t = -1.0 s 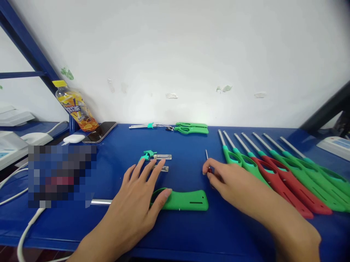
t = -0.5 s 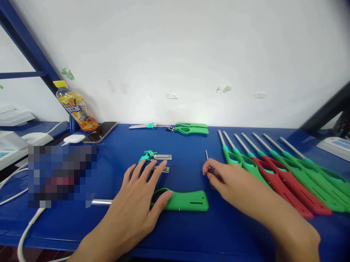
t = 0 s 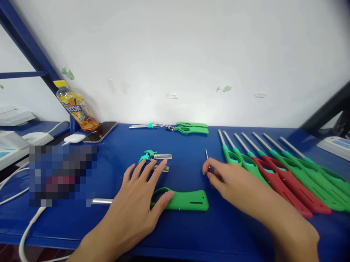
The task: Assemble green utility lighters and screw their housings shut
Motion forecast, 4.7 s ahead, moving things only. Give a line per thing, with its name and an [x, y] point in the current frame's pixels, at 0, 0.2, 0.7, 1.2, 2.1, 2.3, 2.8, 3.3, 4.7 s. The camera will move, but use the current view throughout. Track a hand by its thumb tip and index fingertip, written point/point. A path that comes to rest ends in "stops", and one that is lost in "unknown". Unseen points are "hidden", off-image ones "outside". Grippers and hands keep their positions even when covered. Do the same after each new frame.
small screwdriver with purple and red handle: [210, 167] [211, 167] [211, 168] [210, 168] [210, 168] [210, 168] [210, 168] [209, 169] [199, 167]
tiny screw: hidden hidden hidden hidden [150, 177] [153, 180] hidden hidden [166, 188]
left hand: [168, 190]/[168, 162] [170, 191]/[170, 163] [167, 188]/[170, 161] [155, 176]/[157, 155] [143, 174]/[147, 153] [148, 176]/[154, 172] [154, 179]/[161, 180] [153, 179]/[154, 189] [158, 183]/[161, 196]
right hand: [213, 173]/[208, 177] [213, 174]/[207, 177] [213, 173]/[207, 177] [213, 174]/[207, 177] [213, 174]/[207, 177] [213, 173]/[208, 177] [214, 174]/[208, 177] [213, 174]/[205, 181] [209, 155]/[196, 164]

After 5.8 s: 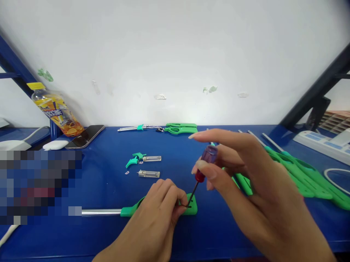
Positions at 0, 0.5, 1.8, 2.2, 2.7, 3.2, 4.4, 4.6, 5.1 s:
green utility lighter: [147, 207] [148, 205] [147, 207] [148, 207] [148, 206] [148, 206] [135, 206] [135, 206] [135, 202]
small screwdriver with purple and red handle: [201, 174] hidden [215, 172] [210, 175] [205, 181] [204, 178] [175, 167] [177, 171] [182, 167]
tiny screw: [188, 206] hidden [192, 197] [194, 200] hidden hidden hidden hidden hidden
left hand: [176, 202]/[183, 213] [187, 196]/[194, 204] [184, 194]/[195, 186] [186, 197]/[197, 185] [187, 196]/[198, 194] [188, 199]/[198, 190] [166, 199]/[176, 188] stops
right hand: [202, 166]/[191, 144] [203, 178]/[181, 167] [218, 164]/[210, 156] [207, 169]/[197, 160] [203, 176]/[189, 166] [205, 175]/[185, 158] [182, 157]/[169, 150] [178, 162]/[171, 161] [184, 155]/[176, 151]

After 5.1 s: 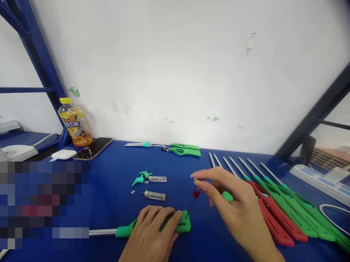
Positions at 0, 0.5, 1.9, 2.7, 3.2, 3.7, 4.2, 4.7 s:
small screwdriver with purple and red handle: [196, 193] [195, 197] [196, 195] [197, 193] [196, 199] [196, 197] [194, 202] [197, 204]
right hand: [198, 181]/[191, 177] [191, 190]/[189, 186] [195, 187]/[187, 178] [198, 183]/[186, 174] [194, 190]/[184, 181] [196, 184]/[188, 175] [195, 193]/[182, 189] [200, 190]/[184, 192]

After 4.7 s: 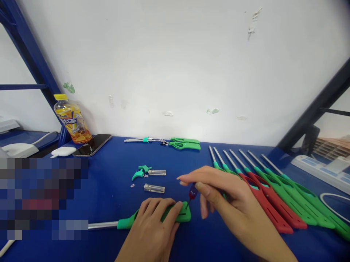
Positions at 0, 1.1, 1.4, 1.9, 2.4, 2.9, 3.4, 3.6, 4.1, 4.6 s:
small screwdriver with purple and red handle: [192, 194] [194, 195] [196, 194] [196, 190] [187, 174] [184, 183] stops
right hand: [197, 182]/[180, 183] [188, 185]/[187, 190] [186, 189]/[188, 190] [187, 187]/[190, 185] [189, 178]/[185, 176] [190, 185]/[187, 186] [187, 210]/[171, 202] [188, 232]/[169, 203] [187, 229]/[172, 203] [189, 224]/[175, 210]

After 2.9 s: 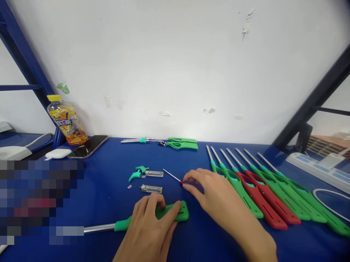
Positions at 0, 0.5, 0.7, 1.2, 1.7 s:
right hand: [188, 185]/[184, 186] [184, 210]/[168, 202] [185, 232]/[167, 204] [185, 229]/[170, 203] [187, 224]/[173, 211]

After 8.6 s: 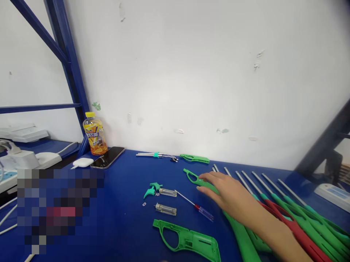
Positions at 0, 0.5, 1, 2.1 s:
green lighter housing half, hollow inner side: [187, 239] [186, 235] [184, 232] [183, 253]
metal nozzle tube with teal collar and wires: [155, 156] [156, 154] [152, 151] [148, 248]

